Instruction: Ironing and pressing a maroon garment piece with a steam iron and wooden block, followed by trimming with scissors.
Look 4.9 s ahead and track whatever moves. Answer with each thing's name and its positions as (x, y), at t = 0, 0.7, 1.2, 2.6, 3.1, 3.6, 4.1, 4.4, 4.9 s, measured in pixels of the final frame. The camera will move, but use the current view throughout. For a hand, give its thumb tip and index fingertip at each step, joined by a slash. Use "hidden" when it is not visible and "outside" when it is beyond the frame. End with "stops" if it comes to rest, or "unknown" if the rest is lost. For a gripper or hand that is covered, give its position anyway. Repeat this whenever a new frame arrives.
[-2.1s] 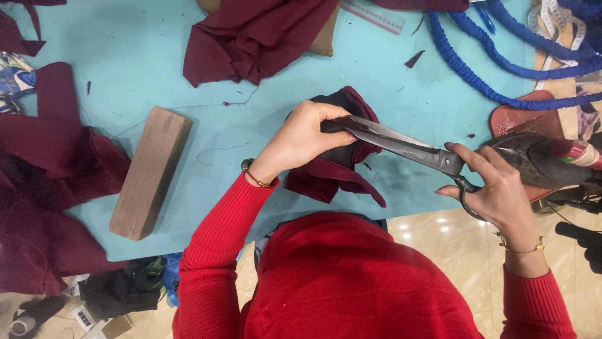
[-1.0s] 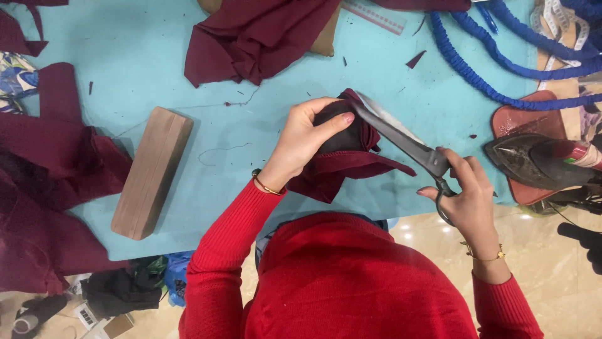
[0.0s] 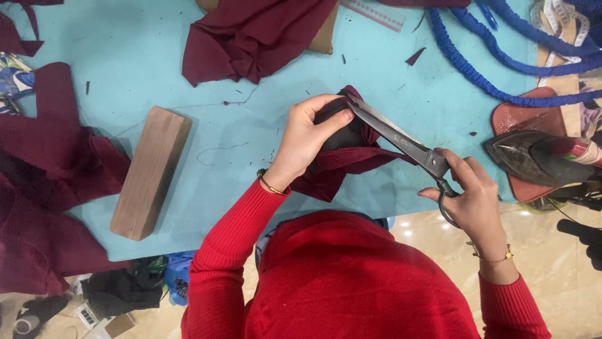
large black-handled tailor scissors: (428, 158) (426, 160) (416, 161) (412, 110) (403, 98) stops
maroon garment piece with black lining: (340, 151) (339, 151) (348, 149) (355, 148) (362, 149) (389, 151) (391, 166) (379, 170) (383, 163)
left hand: (352, 114)/(356, 105) (355, 115)/(359, 107) (365, 118)/(364, 108) (372, 119)/(375, 107) (372, 120)/(372, 102) (375, 181)/(364, 189) (384, 193)/(395, 170) (390, 191)/(394, 173) (390, 190)/(388, 168)
right hand: (421, 196)/(438, 153) (420, 198)/(433, 159) (434, 198)/(413, 176) (402, 137)/(425, 113) (409, 133)/(420, 105) (443, 162)/(440, 164) (459, 190)/(421, 181) (428, 180)/(404, 192) (427, 162)/(422, 175)

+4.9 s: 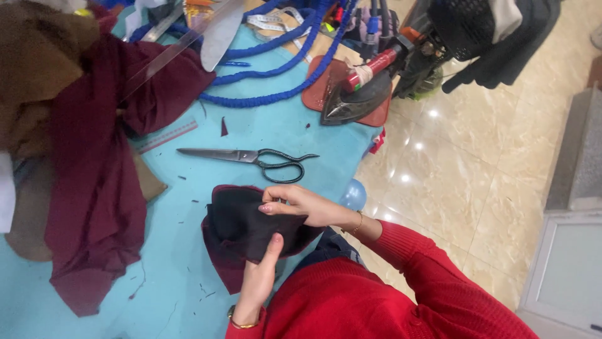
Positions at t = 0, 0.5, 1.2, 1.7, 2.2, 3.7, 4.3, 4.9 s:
maroon garment piece with black lining: (249, 231) (222, 231) (217, 228) (212, 232) (209, 233) (216, 233) (212, 239) (209, 261)
left hand: (277, 237)/(269, 218) (248, 210)/(237, 194) (250, 205)/(237, 192) (245, 207)/(239, 208) (241, 208)/(233, 205) (241, 213)/(229, 207) (243, 224)/(229, 220) (263, 257)/(251, 268)
right hand: (262, 208)/(274, 213) (226, 182)/(220, 189) (258, 206)/(254, 196) (258, 206)/(255, 197) (254, 203)/(253, 202) (244, 210)/(248, 206) (246, 220)/(241, 211) (207, 237)/(203, 253)

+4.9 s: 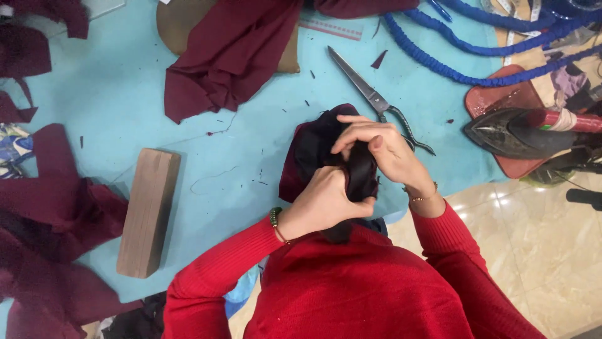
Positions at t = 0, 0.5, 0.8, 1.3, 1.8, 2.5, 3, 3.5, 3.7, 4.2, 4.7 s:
maroon garment piece with black lining: (331, 160) (329, 168) (326, 167) (320, 160) (322, 164) (335, 155) (337, 159) (333, 172) (330, 173) (313, 200) (273, 202)
left hand: (367, 195)/(348, 194) (322, 148)/(329, 143) (322, 154)/(330, 151) (333, 158)/(330, 163) (329, 159)/(325, 174) (343, 125)/(341, 119) (358, 133)/(357, 129) (369, 172)/(352, 170) (371, 176)/(354, 171) (268, 179)/(258, 180) (159, 212)/(165, 215)
right hand: (379, 142)/(331, 150) (379, 148)/(350, 149) (345, 153)/(344, 161) (349, 168)/(349, 172) (349, 168)/(368, 165) (368, 126)/(382, 137) (373, 132)/(367, 119) (357, 160)/(362, 161) (362, 158)/(364, 163) (379, 213)/(374, 194) (364, 247)/(353, 230)

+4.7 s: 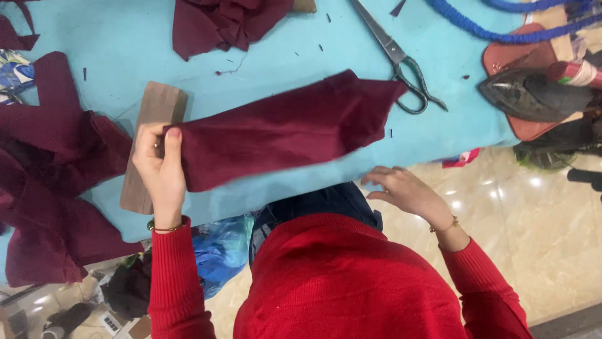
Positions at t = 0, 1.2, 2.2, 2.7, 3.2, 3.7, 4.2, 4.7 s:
large black-handled tailor scissors: (394, 52) (394, 52) (394, 52) (394, 52) (394, 52) (395, 52) (420, 21) (420, 21)
maroon garment piece with black lining: (287, 130) (291, 180) (298, 158) (301, 149) (302, 145) (305, 146) (307, 147) (323, 138)
left hand: (171, 127)/(176, 131) (177, 145)/(179, 139) (184, 129)/(188, 124) (197, 129)/(198, 124) (196, 129)/(193, 124) (294, 107)/(289, 94) (356, 103)/(348, 96) (369, 125)/(376, 84)
right hand: (373, 190)/(363, 173) (379, 136)/(377, 131) (365, 125)/(373, 117) (381, 107)/(373, 90) (399, 105)/(385, 90) (398, 74)/(418, 59) (402, 84)/(410, 69) (412, 118)/(433, 89)

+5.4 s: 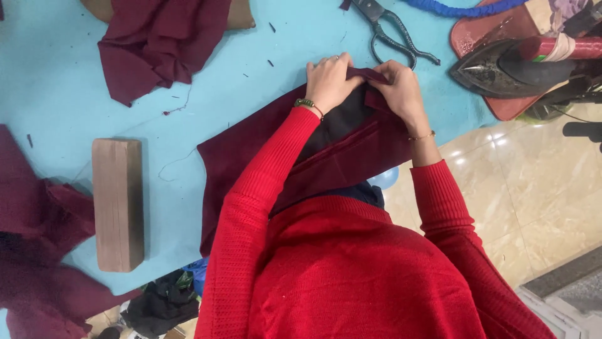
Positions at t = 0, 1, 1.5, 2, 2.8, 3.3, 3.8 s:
maroon garment piece with black lining: (306, 155) (306, 142) (306, 149) (300, 157) (304, 157) (300, 158) (302, 164)
left hand: (358, 78)/(349, 68) (328, 135)/(321, 118) (368, 79)/(356, 74) (376, 108)/(372, 101) (363, 102)/(370, 111) (367, 117)/(368, 120) (376, 123)/(372, 117)
right hand: (369, 79)/(371, 77) (380, 113)/(381, 103) (374, 76)/(379, 74) (382, 103)/(390, 101) (388, 117)/(399, 109) (395, 114)/(398, 116) (389, 156)/(392, 115)

